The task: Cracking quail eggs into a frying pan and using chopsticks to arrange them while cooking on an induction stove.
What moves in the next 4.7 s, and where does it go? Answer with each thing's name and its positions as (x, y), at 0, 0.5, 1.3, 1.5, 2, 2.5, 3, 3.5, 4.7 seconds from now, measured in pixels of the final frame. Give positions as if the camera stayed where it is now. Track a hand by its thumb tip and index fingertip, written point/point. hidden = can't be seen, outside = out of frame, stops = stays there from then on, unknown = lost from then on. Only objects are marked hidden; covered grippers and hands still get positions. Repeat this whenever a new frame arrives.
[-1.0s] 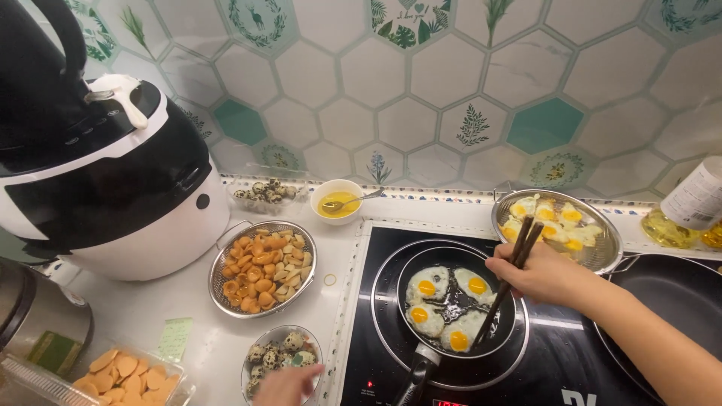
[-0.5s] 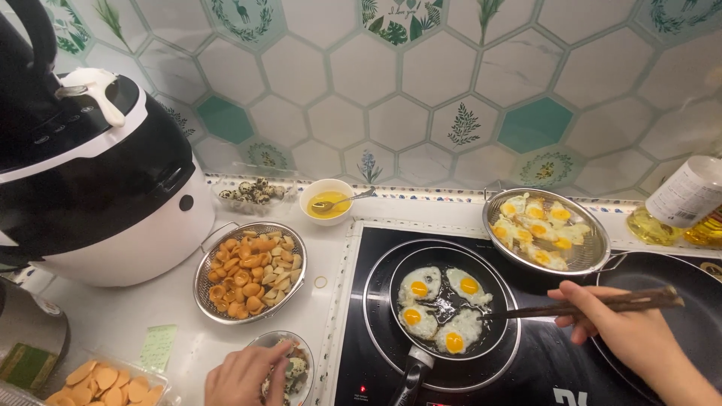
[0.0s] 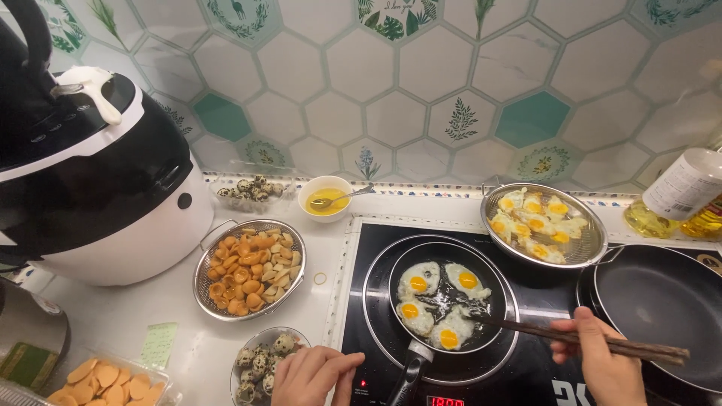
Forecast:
dark wooden chopsticks: (581, 337) (594, 318) (573, 340) (581, 329) (529, 349) (537, 331) (555, 310) (510, 331) (530, 264)
fried quail egg: (452, 330) (466, 301) (465, 325) (457, 333) stops
fried quail egg: (414, 316) (414, 316) (414, 316) (414, 316) (414, 316) (416, 316) (424, 300) (413, 322) (416, 321)
fried quail egg: (419, 280) (419, 280) (419, 280) (419, 280) (419, 280) (419, 280) (419, 280) (419, 280) (419, 264)
left hand: (352, 364)/(362, 360) (356, 369)/(368, 364) (359, 364)/(370, 357) (357, 363)/(367, 358) (354, 363)/(364, 358) (346, 366)/(355, 363) (342, 368)/(351, 362) (342, 366)/(353, 361) (355, 349)/(363, 349)
right hand: (580, 309)/(554, 326) (632, 287)/(591, 308) (560, 319)/(543, 328) (568, 307)/(548, 316) (503, 355)/(492, 334) (527, 307)/(513, 316) (563, 279)/(531, 300) (501, 313)/(487, 318) (530, 239)/(504, 256)

